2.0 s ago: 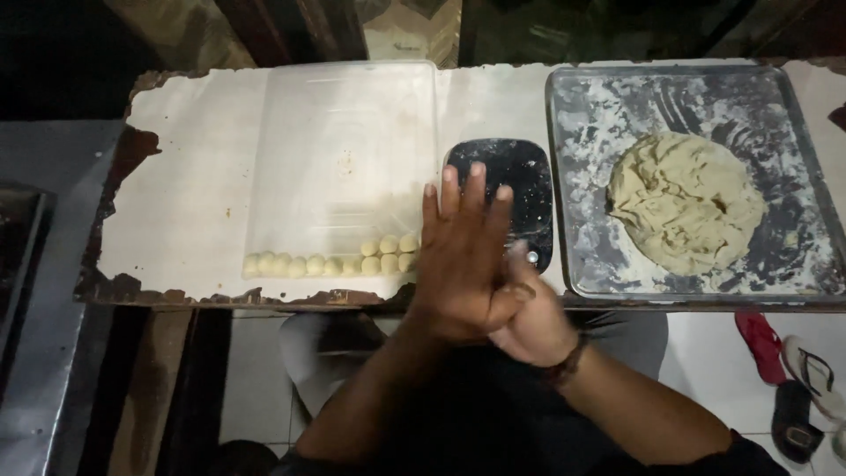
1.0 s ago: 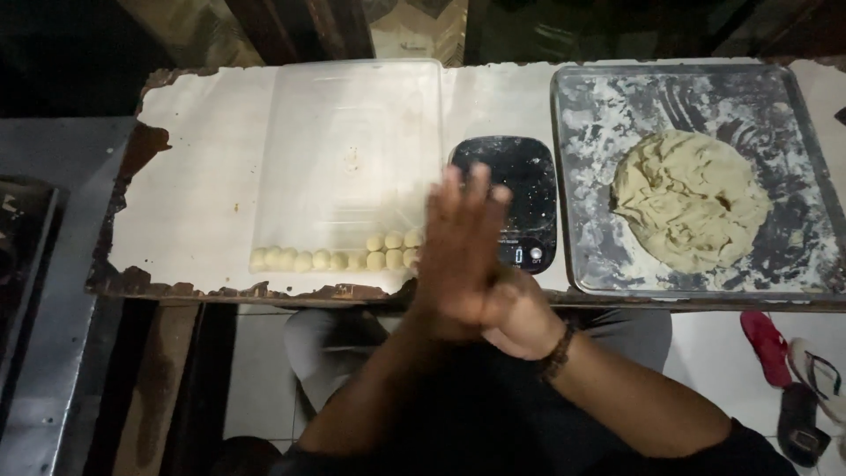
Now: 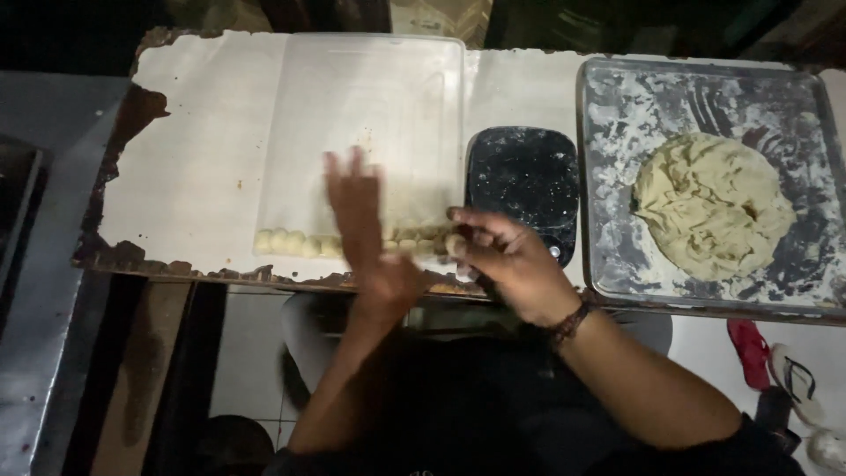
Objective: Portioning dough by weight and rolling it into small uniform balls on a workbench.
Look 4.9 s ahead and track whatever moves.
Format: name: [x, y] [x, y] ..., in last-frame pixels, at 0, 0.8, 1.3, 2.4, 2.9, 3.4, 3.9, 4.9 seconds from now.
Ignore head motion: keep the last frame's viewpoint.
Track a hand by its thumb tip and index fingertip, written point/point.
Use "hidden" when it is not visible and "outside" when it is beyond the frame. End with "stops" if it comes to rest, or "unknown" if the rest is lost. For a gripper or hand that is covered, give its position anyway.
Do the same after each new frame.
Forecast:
small dough ball: [455, 245] [397, 236] [365, 231] stops
left hand: [393, 254]/[354, 164] [251, 296]/[255, 217] [320, 295]/[313, 222] [540, 312]/[547, 277] [538, 303]/[557, 289] [540, 307]/[537, 277] [530, 305]/[529, 272] [532, 305]/[534, 267]
right hand: [451, 246]/[448, 220] [366, 241]/[361, 236] [398, 232]/[392, 224] [719, 172]/[732, 180] [726, 194]/[736, 185] [770, 174]/[756, 158] [742, 181]/[752, 174] [537, 190]/[537, 189]

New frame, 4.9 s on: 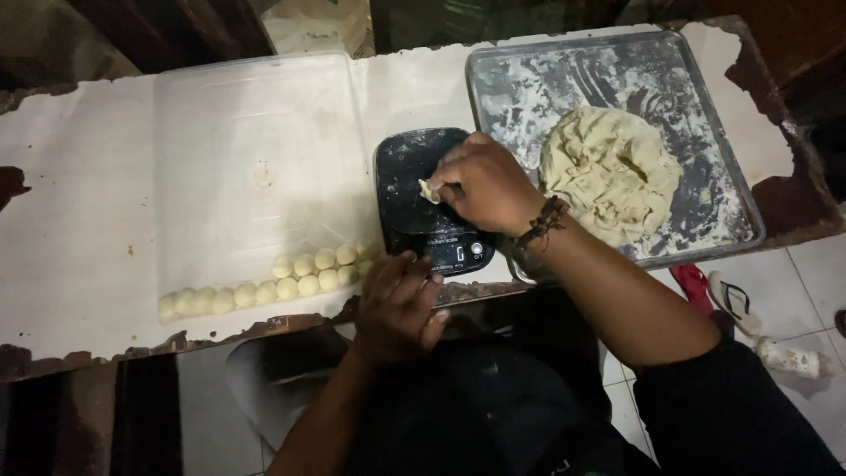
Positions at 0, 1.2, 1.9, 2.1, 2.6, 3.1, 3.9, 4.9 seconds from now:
small dough ball: [430, 190] [437, 190] [437, 190] [437, 190] [432, 191] [434, 191] [434, 191] [404, 259]
left hand: [447, 315]/[444, 275] [444, 306]/[437, 277] [444, 307]/[437, 273] [445, 306]/[440, 275] [443, 307]/[441, 269] [445, 307]/[440, 268] [446, 307]/[439, 272] [387, 277]/[388, 229]
right hand: [441, 193]/[440, 192] [680, 127]/[674, 129] [642, 146]/[633, 146] [587, 148]/[583, 139] [439, 189]/[440, 176] [454, 181]/[451, 178] [508, 185]/[510, 174] [407, 277]/[405, 256]

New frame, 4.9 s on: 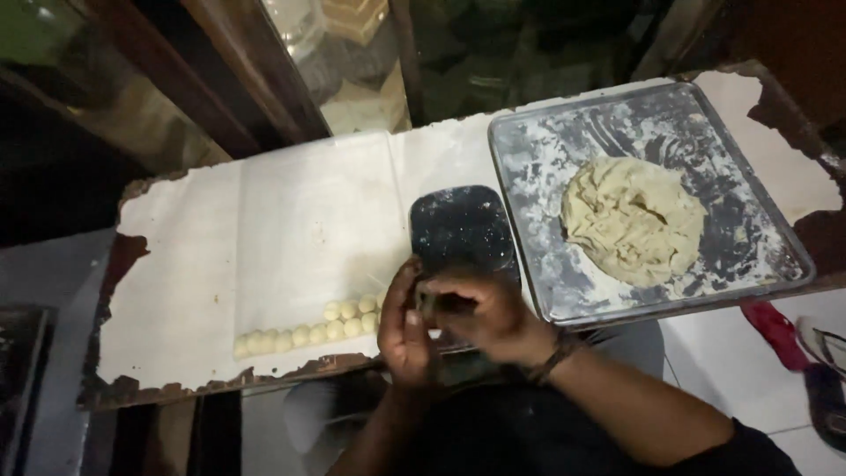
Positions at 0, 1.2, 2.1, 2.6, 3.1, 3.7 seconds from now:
left hand: [409, 317]/[411, 277] [480, 383]/[468, 277] [530, 400]/[513, 293] [478, 325]/[450, 254] [536, 409]/[524, 296] [520, 364]/[505, 300]
right hand: [427, 317]/[424, 299] [479, 330]/[448, 299] [517, 299]/[444, 285] [497, 306]/[436, 299] [460, 279]/[447, 278] [478, 331]/[462, 331]

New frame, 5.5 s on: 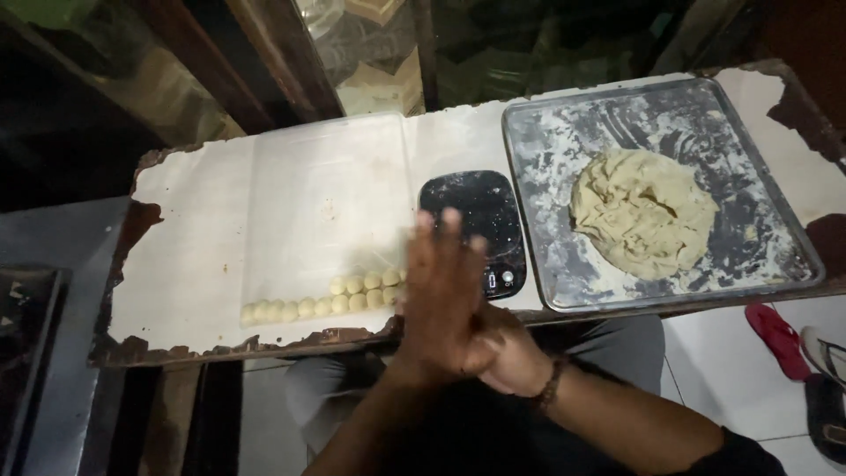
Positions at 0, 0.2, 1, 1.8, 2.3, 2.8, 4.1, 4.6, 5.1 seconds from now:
left hand: [470, 320]/[459, 248] [540, 377]/[537, 272] [511, 356]/[475, 244] [513, 336]/[486, 240] [525, 358]/[510, 254] [499, 327]/[474, 249] [486, 321]/[460, 233] [506, 343]/[494, 248] [401, 291]/[377, 215]
right hand: [486, 283]/[436, 265] [477, 290]/[431, 276] [496, 276]/[445, 275] [553, 257]/[510, 250] [523, 270]/[485, 260] [516, 301]/[484, 283] [465, 333]/[454, 298] [450, 332]/[442, 295] [425, 311]/[407, 290]

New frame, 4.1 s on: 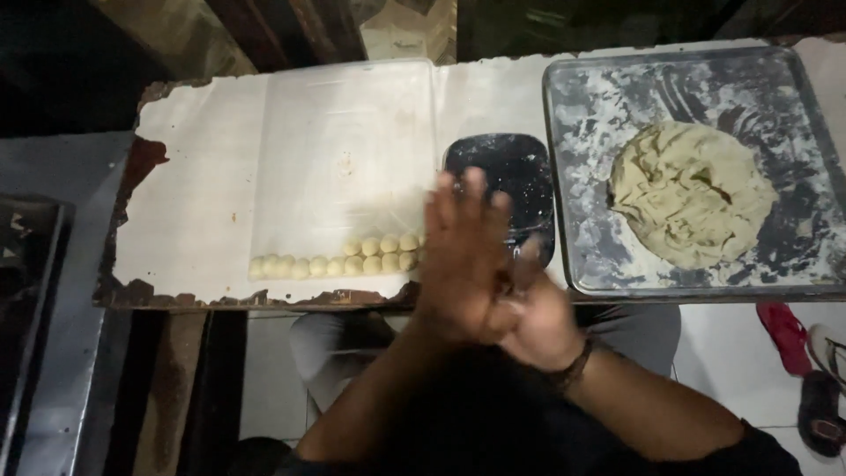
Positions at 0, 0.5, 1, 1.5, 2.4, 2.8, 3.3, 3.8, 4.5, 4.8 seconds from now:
small dough ball: hidden hidden [462, 287] [470, 262] [335, 251] stops
left hand: [527, 307]/[508, 207] [545, 332]/[540, 226] [435, 266]/[413, 178] [482, 283]/[469, 247] [334, 252]/[326, 237] [331, 253]/[335, 244] [316, 249]/[322, 236] [476, 275]/[468, 286] [477, 279]/[481, 267] [475, 278]/[476, 269]
right hand: [489, 312]/[479, 273] [471, 309]/[466, 269] [454, 288]/[436, 263] [474, 259]/[474, 246] [493, 249]/[483, 245] [494, 253]/[490, 243] [688, 197]/[687, 184] [643, 215]/[648, 208] [691, 190]/[672, 187] [669, 220]/[651, 209]

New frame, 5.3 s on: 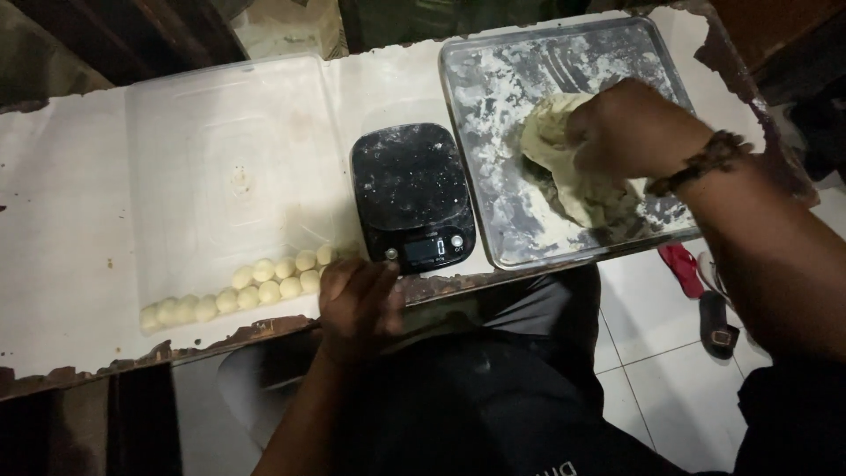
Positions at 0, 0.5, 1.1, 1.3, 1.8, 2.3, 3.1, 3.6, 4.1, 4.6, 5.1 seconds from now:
small dough piece: hidden [505, 134] [409, 183] [410, 183] [410, 181] [410, 181] [409, 181] [406, 188] hidden hidden hidden
left hand: [396, 284]/[392, 267] [394, 279]/[394, 267] [395, 282]/[395, 267] [394, 283]/[397, 269] [382, 271]/[379, 271] [380, 268]/[384, 267] [384, 273]/[388, 262] [387, 280]/[404, 274] [335, 239]/[350, 204] [342, 237]/[329, 212] [456, 317]/[458, 224]
right hand: [588, 160]/[565, 143] [502, 137]/[491, 126] [421, 191]/[418, 193] [437, 187]/[422, 173] [501, 169]/[508, 180] [489, 187]/[485, 176] [422, 175]/[417, 168] [408, 190]/[406, 180] [361, 280]/[362, 266] [415, 322]/[388, 281] [461, 276]/[419, 201]

